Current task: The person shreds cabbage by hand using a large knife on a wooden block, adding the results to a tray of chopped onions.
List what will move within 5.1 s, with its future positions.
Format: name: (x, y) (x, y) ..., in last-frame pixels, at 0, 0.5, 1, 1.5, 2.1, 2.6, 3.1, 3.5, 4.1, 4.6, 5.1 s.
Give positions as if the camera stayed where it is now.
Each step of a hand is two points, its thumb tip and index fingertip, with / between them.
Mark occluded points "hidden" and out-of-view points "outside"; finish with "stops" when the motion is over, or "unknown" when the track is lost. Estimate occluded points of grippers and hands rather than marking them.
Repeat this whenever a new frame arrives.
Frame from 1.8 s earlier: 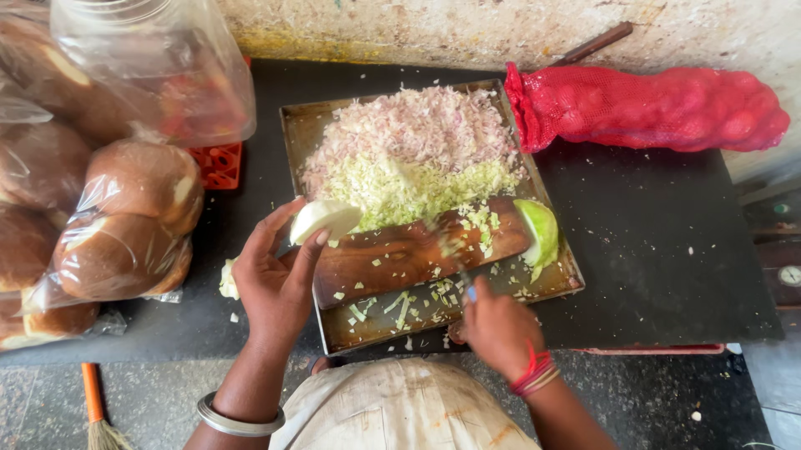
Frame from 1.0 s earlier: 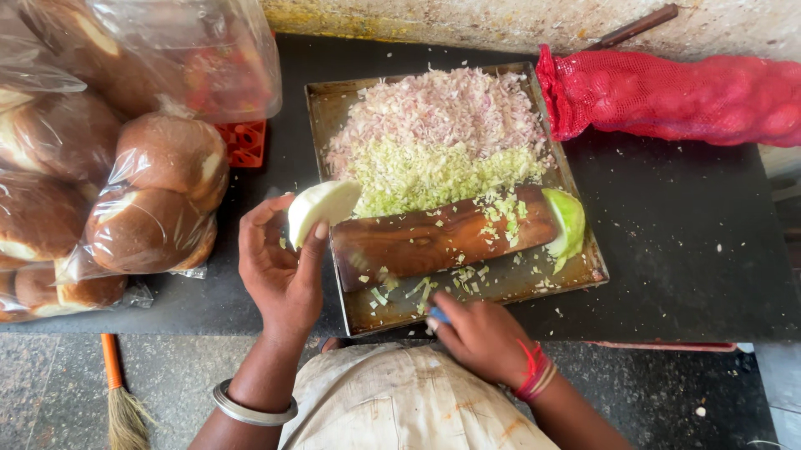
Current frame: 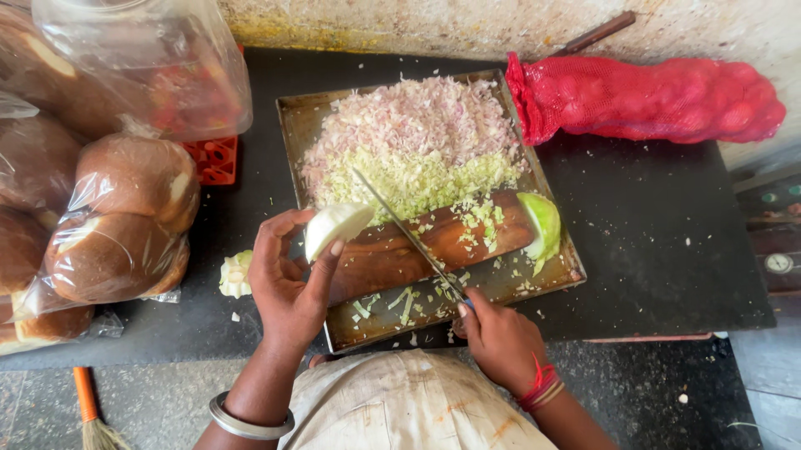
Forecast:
large knife with blue handle: (419, 246) (425, 255) (493, 178) (479, 201) (482, 229) (541, 202) (515, 160) (489, 200) (468, 213) (447, 208) (432, 234)
pale white cabbage wedge: (335, 228) (339, 229) (353, 217) (335, 223) (357, 224) (348, 231) (360, 236) (377, 239) (385, 258) (384, 253) (398, 264)
left hand: (338, 244)/(311, 215) (340, 245)/(314, 217) (355, 232)/(329, 202) (336, 236)/(309, 211) (356, 240)/(333, 212) (349, 248)/(326, 219) (360, 249)/(337, 222) (373, 259)/(371, 224) (400, 296)/(373, 226) (353, 263)/(338, 184) (399, 285)/(411, 234)
right hand: (464, 304)/(467, 295) (472, 315)/(474, 300) (537, 231)/(551, 240) (527, 243)/(544, 244) (528, 280)/(539, 286) (566, 229)/(568, 236) (555, 241)/(555, 251) (525, 264)/(538, 260) (508, 296)/(501, 311) (493, 290)/(484, 302) (471, 310)/(469, 313)

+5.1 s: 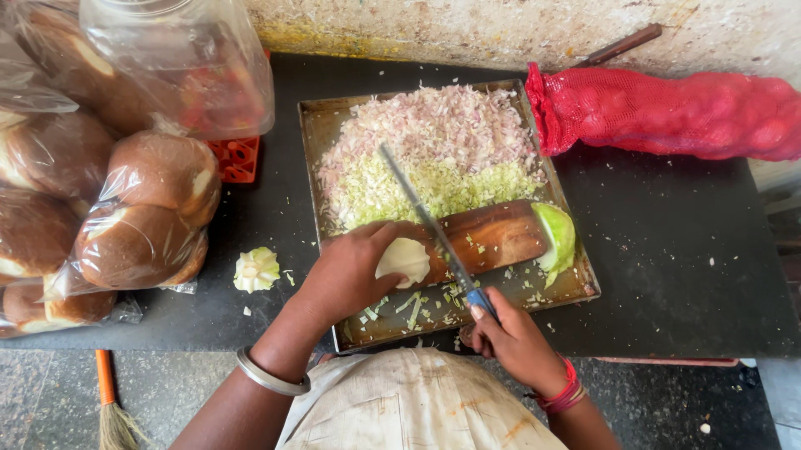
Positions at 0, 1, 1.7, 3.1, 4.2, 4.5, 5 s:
large knife with blue handle: (438, 234) (435, 199) (436, 185) (409, 207) (424, 166) (412, 188) (414, 174)
left hand: (402, 282)/(415, 232) (403, 265)/(406, 243) stops
right hand: (475, 311)/(473, 314) (468, 292)/(480, 290) (460, 276)/(471, 277) (442, 269)/(459, 266) (458, 265)/(471, 261) (446, 269)/(462, 267) (446, 255)/(462, 255)

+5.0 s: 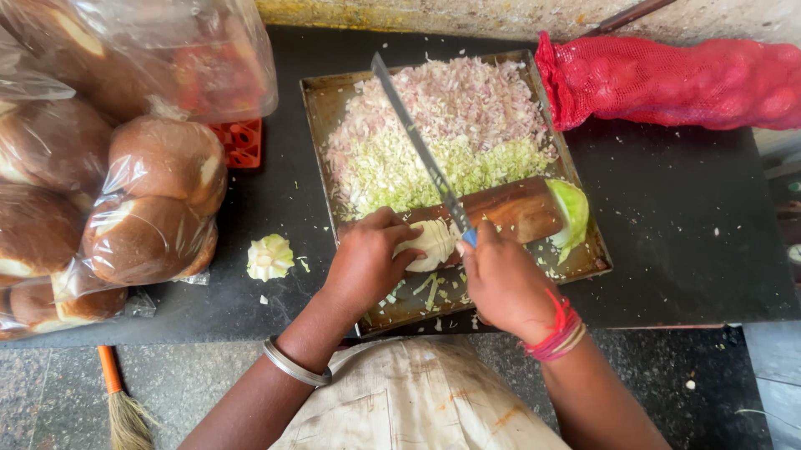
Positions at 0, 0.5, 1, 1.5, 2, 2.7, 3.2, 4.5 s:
large knife with blue handle: (428, 162) (409, 202) (412, 203) (419, 178) (404, 201) (403, 204) (403, 198) (393, 206)
left hand: (419, 255)/(416, 232) (415, 257)/(418, 231) (417, 256)/(411, 237) (415, 257)/(410, 238) (419, 254)/(409, 244) (411, 256)/(413, 241) (412, 260)/(408, 251) (403, 260)/(402, 253)
right hand: (463, 246)/(479, 246) (445, 264)/(459, 263) (447, 266)/(461, 265) (449, 261)/(464, 258) (446, 268)/(462, 266) (443, 269)/(459, 267) (439, 268)/(456, 268) (428, 271)/(446, 270)

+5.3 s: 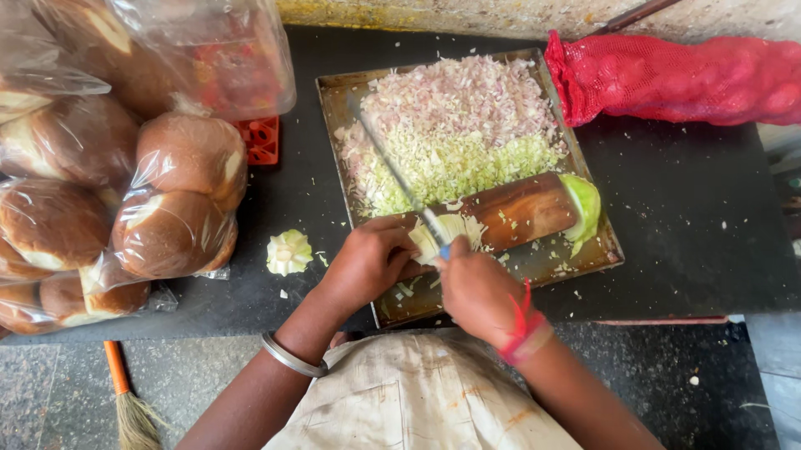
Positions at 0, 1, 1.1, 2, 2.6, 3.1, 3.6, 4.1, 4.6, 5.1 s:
large knife with blue handle: (407, 190) (398, 190) (389, 206) (391, 204) (386, 208) (496, 169) (551, 202) (531, 200) (486, 210) (445, 216)
pale white cabbage wedge: (443, 236) (447, 235) (446, 235) (447, 235) (447, 235) (445, 238) (473, 233) (453, 247) (439, 248) (428, 244)
left hand: (412, 257)/(410, 248) (416, 263)/(410, 253) (413, 264)/(408, 254) (415, 264)/(407, 255) (413, 265)/(407, 256) (424, 250)/(411, 231) (493, 242)/(464, 187) (462, 271)/(475, 195) (460, 272)/(456, 185) (436, 273)/(425, 227)
right hand: (438, 265)/(456, 266) (435, 267)/(452, 264) (432, 270)/(451, 268) (436, 278)/(453, 273) (425, 277)/(444, 274) (518, 266)/(524, 275) (560, 289)/(560, 295) (552, 281)/(558, 293) (519, 282)/(528, 285) (488, 293)/(499, 287)

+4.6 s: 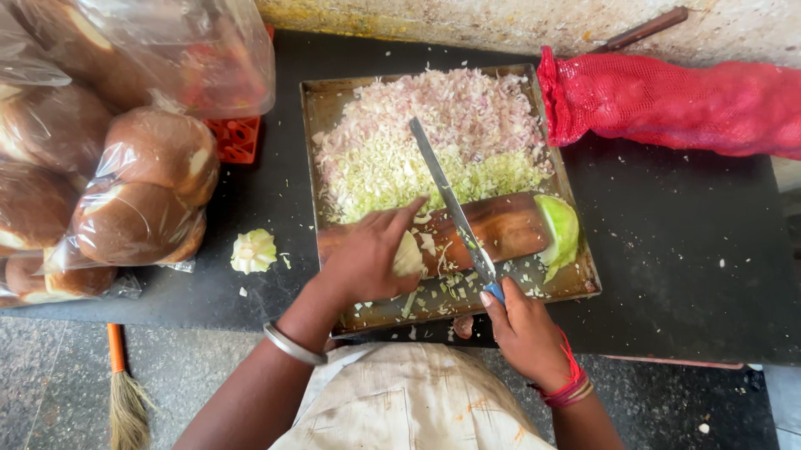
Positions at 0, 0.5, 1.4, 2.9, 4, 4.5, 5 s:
large knife with blue handle: (459, 219) (417, 222) (400, 165) (403, 182) (400, 215) (399, 188) (383, 206)
pale white cabbage wedge: (404, 254) (391, 248) (391, 250) (384, 251) (392, 246) stops
left hand: (424, 280)/(425, 191) (397, 278)/(390, 231) (388, 265)/(388, 244) (385, 267)/(384, 245) (400, 267)/(384, 243) (398, 264)/(381, 248) (393, 267)/(382, 247)
right hand: (485, 295)/(496, 299) (451, 303)/(465, 298) (432, 267)/(448, 260) (444, 270)/(457, 258) (431, 283)/(449, 278) (422, 270)/(442, 272) (423, 273)/(441, 270)

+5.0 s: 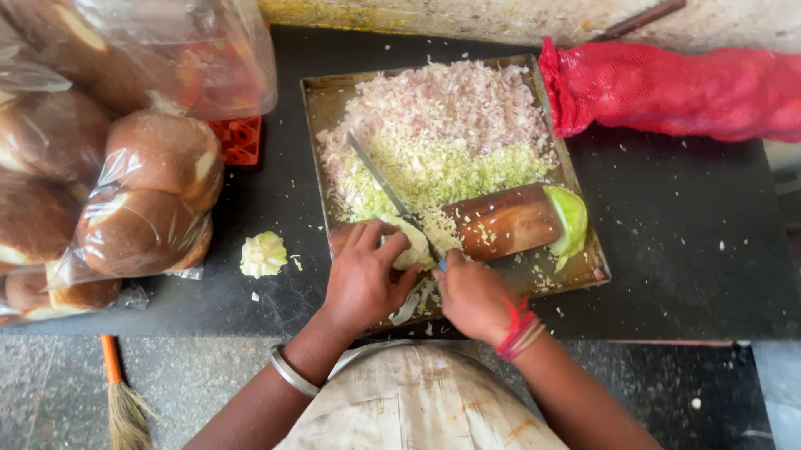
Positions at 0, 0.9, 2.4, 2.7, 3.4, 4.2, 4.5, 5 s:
large knife with blue handle: (400, 206) (392, 202) (389, 208) (401, 189) (436, 215) (411, 212) (397, 210) (396, 192)
left hand: (415, 269)/(404, 249) (415, 267)/(407, 248) (404, 259)/(396, 252) (406, 260)/(400, 251) (426, 267)/(408, 205) (402, 255)/(407, 203) (403, 254)/(401, 236) (401, 255)/(400, 247)
right hand: (443, 273)/(460, 270) (437, 275)/(456, 271) (435, 273)/(452, 270) (437, 275)/(454, 269) (471, 291)/(485, 287) (456, 285)/(470, 279) (437, 272)/(452, 269) (437, 271)/(454, 265)

